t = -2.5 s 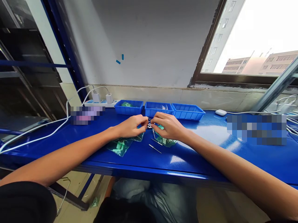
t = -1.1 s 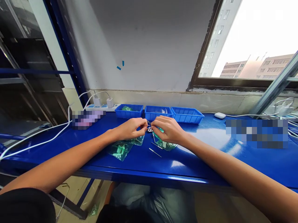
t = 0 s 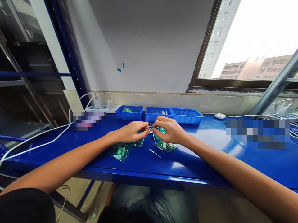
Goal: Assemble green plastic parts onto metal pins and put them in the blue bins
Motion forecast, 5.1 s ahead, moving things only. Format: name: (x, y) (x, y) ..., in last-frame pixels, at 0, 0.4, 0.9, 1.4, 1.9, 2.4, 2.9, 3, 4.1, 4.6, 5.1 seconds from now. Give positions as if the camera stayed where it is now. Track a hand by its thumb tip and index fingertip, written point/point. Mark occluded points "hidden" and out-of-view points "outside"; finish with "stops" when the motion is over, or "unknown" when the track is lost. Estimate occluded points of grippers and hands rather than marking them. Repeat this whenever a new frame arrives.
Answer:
right hand: (155, 130)/(153, 131) (154, 129)/(153, 131) (161, 133)/(163, 138) (158, 130)/(151, 131) (153, 131)/(151, 132) (153, 127)/(153, 129) (153, 130)/(152, 131) stops

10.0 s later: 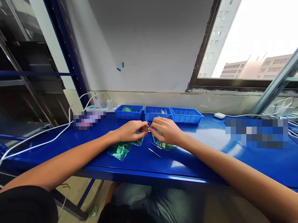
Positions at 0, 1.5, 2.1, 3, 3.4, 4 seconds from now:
thin metal pin: hidden (148, 127) (149, 123) (187, 104) hidden hidden
left hand: (147, 134)/(145, 134) (147, 129)/(146, 128) (147, 127)/(146, 129) (146, 131)/(148, 125) (147, 128)/(148, 124) (147, 128)/(150, 127)
right hand: (151, 130)/(153, 131) (152, 127)/(152, 128) (153, 126)/(152, 127) (192, 105)/(190, 106) (191, 108)/(189, 107) (172, 112)/(169, 110)

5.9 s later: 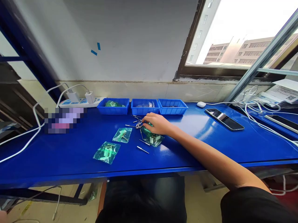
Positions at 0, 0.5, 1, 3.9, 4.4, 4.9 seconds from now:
right hand: (144, 124)/(142, 124) (144, 128)/(143, 125) (142, 132)/(140, 126) (144, 120)/(143, 122) (143, 121)/(142, 124) (141, 122)/(140, 125)

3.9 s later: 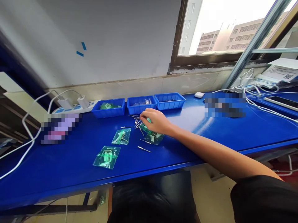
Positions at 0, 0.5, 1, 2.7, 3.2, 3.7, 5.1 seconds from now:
right hand: (142, 118)/(141, 121) (141, 120)/(140, 123) (140, 122)/(139, 124) (139, 122)/(140, 126) (139, 124)/(140, 127) (138, 124)/(139, 128) (144, 114)/(143, 117)

